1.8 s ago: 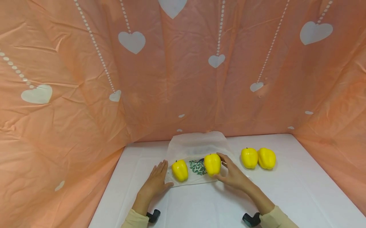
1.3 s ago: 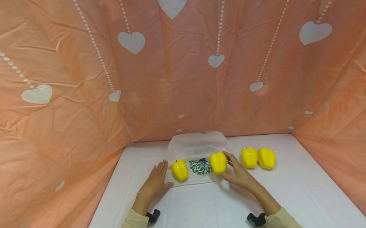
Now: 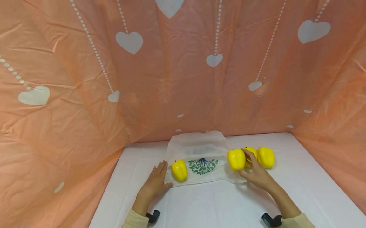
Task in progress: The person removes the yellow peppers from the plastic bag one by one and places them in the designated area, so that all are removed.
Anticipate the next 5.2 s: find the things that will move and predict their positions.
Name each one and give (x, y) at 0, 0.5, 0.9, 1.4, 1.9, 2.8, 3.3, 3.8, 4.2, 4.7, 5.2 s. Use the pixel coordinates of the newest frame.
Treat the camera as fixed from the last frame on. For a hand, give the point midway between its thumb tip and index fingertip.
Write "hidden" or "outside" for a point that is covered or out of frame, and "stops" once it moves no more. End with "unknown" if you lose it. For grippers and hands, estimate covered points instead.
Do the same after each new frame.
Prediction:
yellow bell pepper: (236, 160) (245, 157) (250, 155) (260, 151) (274, 149) (283, 150) (286, 151) (285, 154) (284, 155) stops
right hand: (238, 161) (246, 158) (253, 155) (262, 152) (276, 150) (286, 150) (289, 151) (288, 154) (287, 154) stops

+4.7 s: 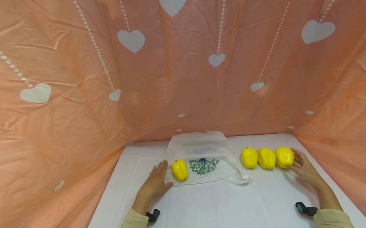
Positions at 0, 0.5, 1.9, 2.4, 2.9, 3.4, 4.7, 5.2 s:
right hand: (287, 156) (286, 157) (277, 149) (266, 150) (253, 152) (241, 154) (217, 159) (207, 164)

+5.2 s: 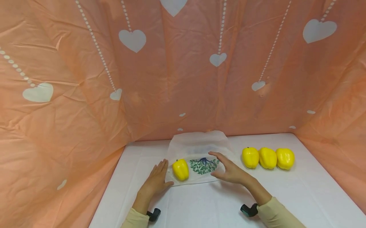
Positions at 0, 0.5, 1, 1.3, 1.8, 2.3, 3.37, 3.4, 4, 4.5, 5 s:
yellow bell pepper: (180, 170) (180, 170) (180, 170) (180, 170) (180, 170) (180, 170) (181, 170) (181, 170) (185, 169) (190, 168) (196, 168)
right hand: (208, 163) (199, 166) (193, 167) (191, 167) (187, 167) (183, 169) (180, 169) (180, 169) (185, 168) (190, 167) (196, 167)

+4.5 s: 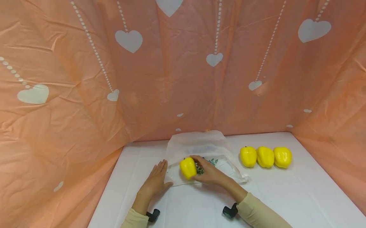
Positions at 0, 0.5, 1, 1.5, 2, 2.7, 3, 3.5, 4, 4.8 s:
yellow bell pepper: (188, 168) (194, 168) (200, 166) (206, 164) (213, 162) (222, 161) (226, 160) (232, 159) (239, 159) (255, 156)
right hand: (188, 168) (194, 167) (200, 165) (206, 164) (214, 163) (223, 161) (227, 160) (234, 159) (241, 159) (257, 156)

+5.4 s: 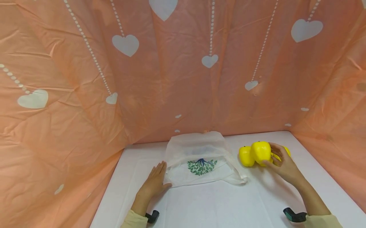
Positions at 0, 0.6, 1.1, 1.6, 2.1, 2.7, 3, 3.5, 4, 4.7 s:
yellow bell pepper: (261, 153) (271, 149) (280, 147) (288, 146) (296, 146) (301, 149) (301, 152) (301, 153) stops
right hand: (264, 153) (274, 149) (284, 146) (292, 145) (300, 145) (305, 147) (306, 150) (307, 152) (305, 154) (304, 153)

